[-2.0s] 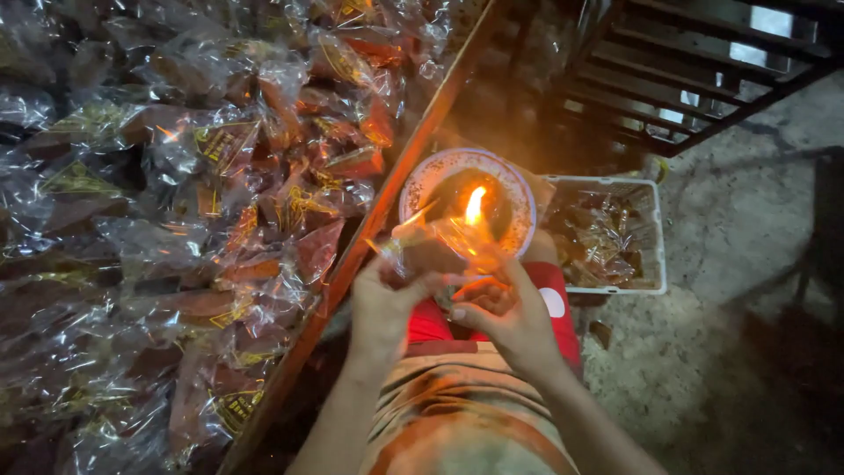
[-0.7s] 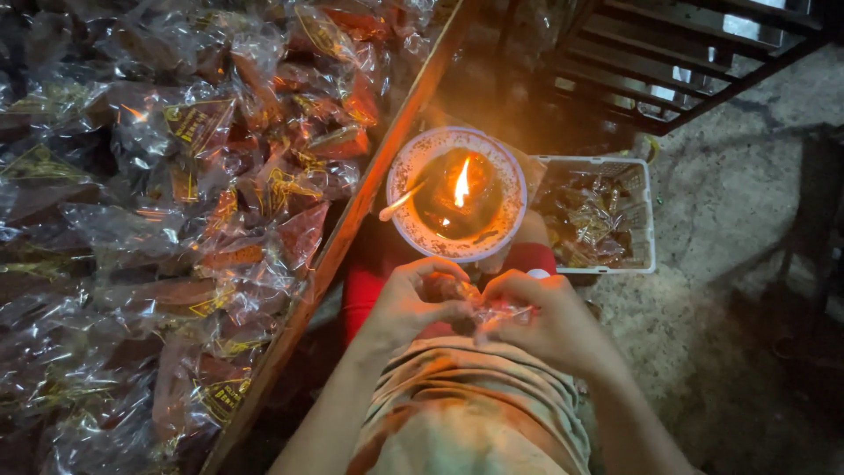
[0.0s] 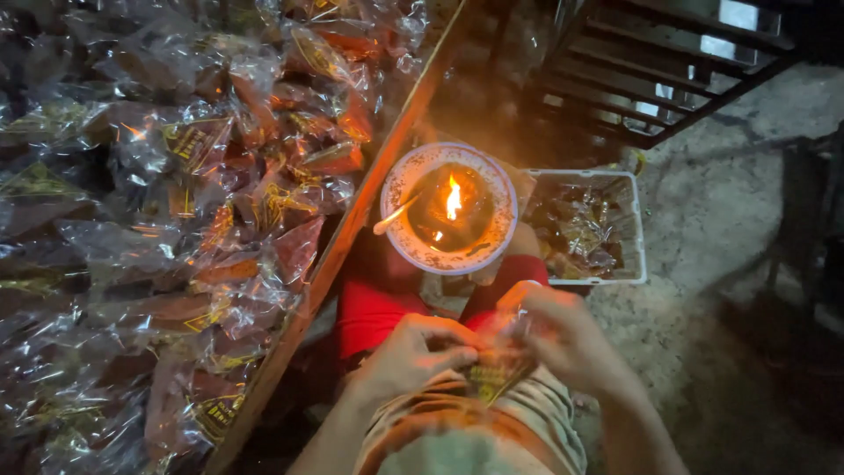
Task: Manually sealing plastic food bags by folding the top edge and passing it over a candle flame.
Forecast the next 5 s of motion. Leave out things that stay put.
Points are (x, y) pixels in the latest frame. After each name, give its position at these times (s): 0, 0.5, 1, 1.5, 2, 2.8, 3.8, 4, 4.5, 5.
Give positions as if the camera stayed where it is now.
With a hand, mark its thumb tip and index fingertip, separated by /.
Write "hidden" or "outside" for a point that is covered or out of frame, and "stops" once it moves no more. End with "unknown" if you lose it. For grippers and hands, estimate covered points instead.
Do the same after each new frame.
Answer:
clear bag of brown food with yellow label: (496, 363) (500, 291) (465, 292) (478, 298) (450, 255) (467, 310) hidden hidden hidden hidden
clear bag of brown food with yellow label: hidden hidden hidden hidden hidden hidden (248, 112) (420, 241) (497, 330) (479, 315)
left hand: (477, 356)/(486, 348) (457, 295)/(460, 291) (436, 282)/(430, 290) (475, 304)/(468, 279) (474, 241)/(467, 266) (476, 337)/(484, 287) (290, 138)/(224, 107) (414, 235)/(404, 224) (468, 322)/(461, 309) (457, 310)/(461, 301)
right hand: (519, 326)/(503, 322) (500, 299)/(527, 265) (502, 290)/(507, 290) (488, 295)/(507, 298) (554, 275)/(562, 291) (481, 312)/(493, 316) (560, 307)/(561, 302) (470, 310)/(503, 253) (558, 261)/(528, 240) (526, 304)/(535, 296)

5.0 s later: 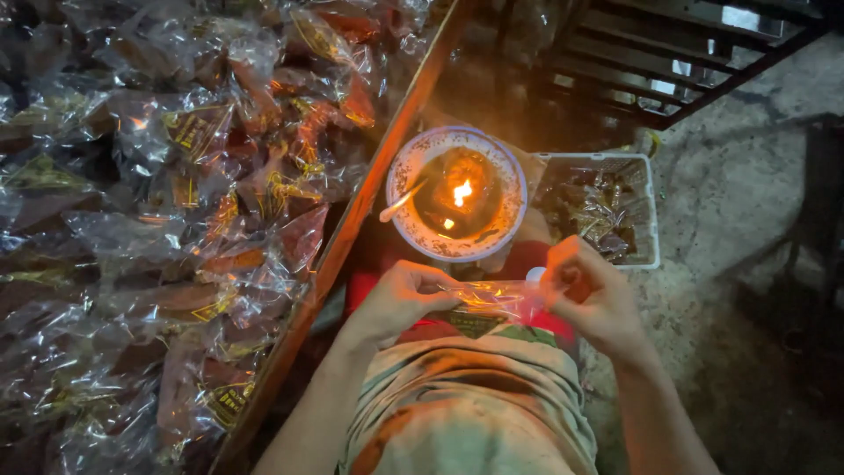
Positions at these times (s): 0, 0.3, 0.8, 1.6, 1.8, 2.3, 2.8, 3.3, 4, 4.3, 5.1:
clear bag of brown food with yellow label: (488, 303) (490, 303) (480, 277) (461, 246) (478, 272) (501, 318) hidden hidden hidden hidden hidden
clear bag of brown food with yellow label: hidden hidden hidden hidden hidden hidden hidden (207, 174) (490, 294) (502, 331) (498, 291)
left hand: (465, 299)/(469, 289) (451, 283)/(458, 270) (450, 274)/(463, 269) (476, 238)/(475, 247) (491, 281)/(487, 284) (481, 339)/(517, 272) (272, 172)/(252, 140) (256, 178)/(226, 160) (440, 244)/(482, 270) (496, 303)/(504, 306) (471, 286)/(477, 261)
right hand: (536, 292)/(545, 283) (526, 292)/(511, 291) (518, 268)/(514, 261) (510, 252)/(512, 240) (490, 251)/(490, 255) (505, 312)/(499, 317) (556, 282)/(553, 281) (525, 282)/(526, 275) (517, 272)/(527, 285) (507, 309)/(497, 304) (519, 322)/(526, 272)

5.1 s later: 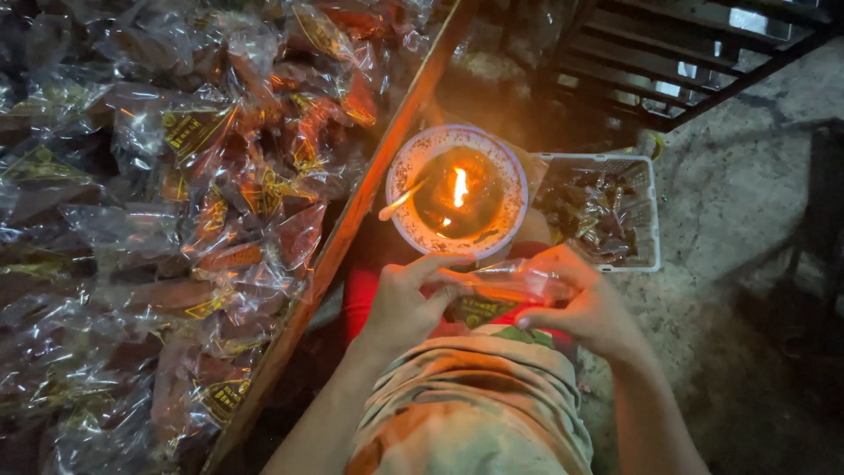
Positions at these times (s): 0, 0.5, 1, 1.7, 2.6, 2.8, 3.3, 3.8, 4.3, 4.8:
clear bag of brown food with yellow label: (494, 293) (491, 279) (494, 290) (481, 287) (459, 250) (462, 255) (466, 302) (559, 257) hidden hidden
clear bag of brown food with yellow label: (251, 77) (251, 77) (251, 77) (251, 77) (251, 77) (251, 77) (251, 77) (251, 77) (232, 105) (477, 333)
left hand: (467, 287)/(473, 263) (460, 276)/(471, 273) (464, 287)/(478, 283) (453, 264)/(443, 270) (476, 228)/(475, 245) (484, 236)/(478, 258) (475, 328)/(474, 274) (347, 136)/(333, 133) (161, 88)/(174, 81) (477, 347)/(471, 329)
right hand: (515, 324)/(522, 275) (535, 273)/(557, 250) (559, 266)/(565, 266) (522, 276)/(539, 293) (541, 270)/(546, 265) (506, 262)/(514, 253) (493, 298)/(482, 298) (588, 279)/(577, 293) (554, 283)/(556, 272) (477, 286)/(487, 301)

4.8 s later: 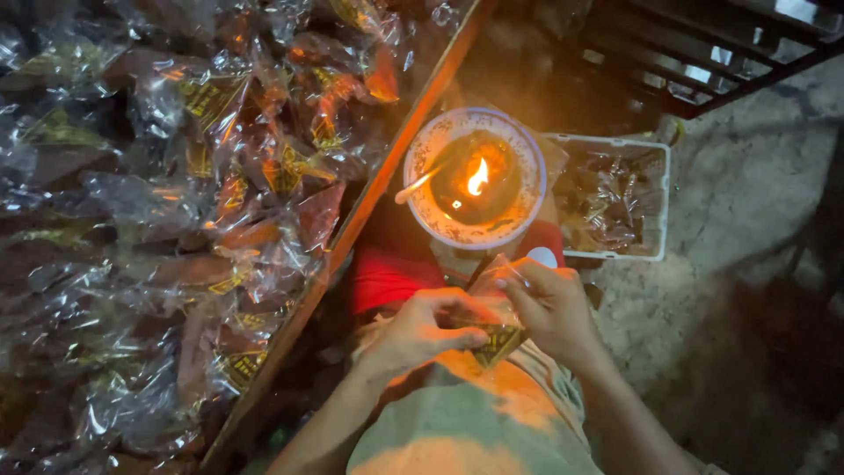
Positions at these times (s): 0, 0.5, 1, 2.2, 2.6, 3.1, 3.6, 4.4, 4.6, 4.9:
clear bag of brown food with yellow label: (491, 323) (507, 296) (493, 264) (474, 239) (475, 239) (487, 240) (541, 248) hidden hidden hidden
clear bag of brown food with yellow label: (356, 13) (356, 13) (356, 13) (356, 13) (356, 13) (356, 13) (356, 13) outside (344, 166) (418, 226)
left hand: (493, 340)/(487, 321) (485, 288)/(484, 295) (474, 269)/(482, 248) (488, 226)/(494, 238) (504, 219)/(499, 243) (501, 267)/(483, 249) (500, 251)/(477, 215) outside (352, 167)/(342, 135) (434, 224)/(432, 215)
right hand: (498, 281)/(505, 297) (531, 294)/(532, 263) (493, 281)/(520, 262) (533, 234)/(536, 235) (491, 217)/(490, 231) (490, 217)/(501, 231) (539, 249)/(534, 241) (559, 277)/(550, 267) (489, 266)/(514, 211) (450, 254)/(451, 236)

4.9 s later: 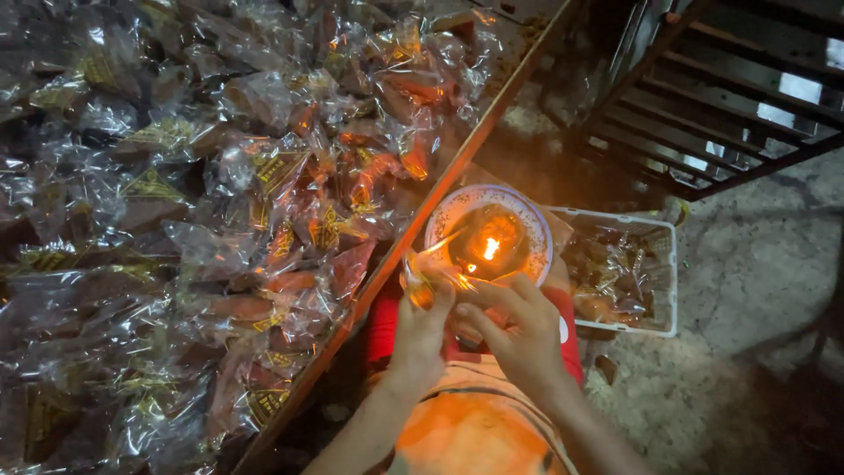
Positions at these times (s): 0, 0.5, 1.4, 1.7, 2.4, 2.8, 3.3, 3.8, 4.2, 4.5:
clear bag of brown food with yellow label: (438, 280) (489, 302) (502, 320) (509, 314) (490, 297) (502, 293) (488, 294) (507, 297) (503, 339) (582, 307)
left hand: (452, 279)/(450, 271) (448, 308)/(426, 254) (491, 329)/(486, 341) (487, 317)/(491, 308) (473, 279)/(463, 281) (503, 320)/(504, 285) (494, 281)/(489, 307) (518, 302)/(508, 324) (502, 360)/(520, 317) (462, 231)/(480, 214)
right hand: (464, 306)/(466, 290) (517, 315)/(525, 314) (541, 316)/(557, 319) (535, 316)/(533, 296) (516, 299)/(526, 306) (513, 291)/(530, 307) (578, 271)/(595, 288) (509, 290)/(510, 296) (512, 328)/(515, 332) (603, 319)/(593, 322)

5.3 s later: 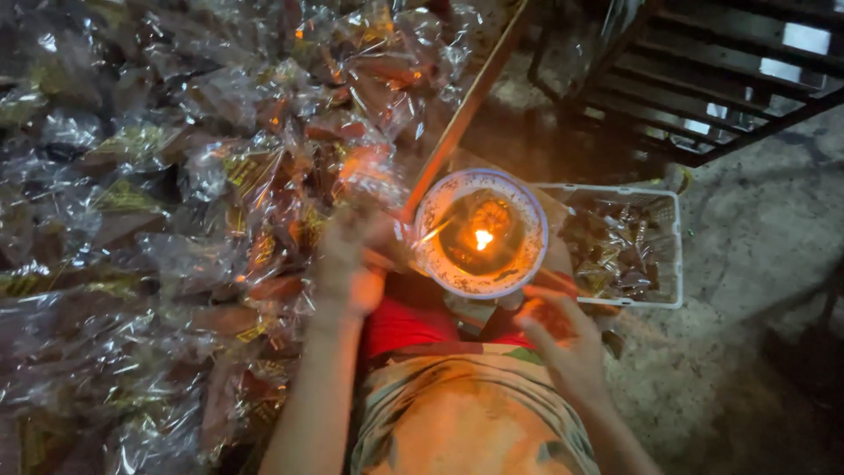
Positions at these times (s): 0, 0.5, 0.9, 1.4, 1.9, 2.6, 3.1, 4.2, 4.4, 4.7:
clear bag of reddish-brown food with yellow label: (376, 218) (459, 358) (506, 314) (502, 303) (501, 299) (503, 309) (478, 290) (518, 358) (575, 284) hidden
left hand: (380, 222)/(372, 203) (452, 294)/(487, 308) (497, 309)/(484, 305) (490, 306)/(486, 304) (476, 283)/(470, 286) (519, 323)/(506, 289) (501, 267)/(493, 291) (486, 373)/(542, 311) (404, 221)/(417, 191) (320, 149)/(348, 115)
right hand: (520, 318)/(524, 296) (510, 357)/(519, 383) (483, 328)/(517, 301) (525, 314)/(537, 290) (565, 278)/(574, 272) (512, 301)/(530, 321) (577, 280)/(590, 293) (511, 339)/(505, 345) (602, 309)/(582, 311) (559, 329)/(555, 325)

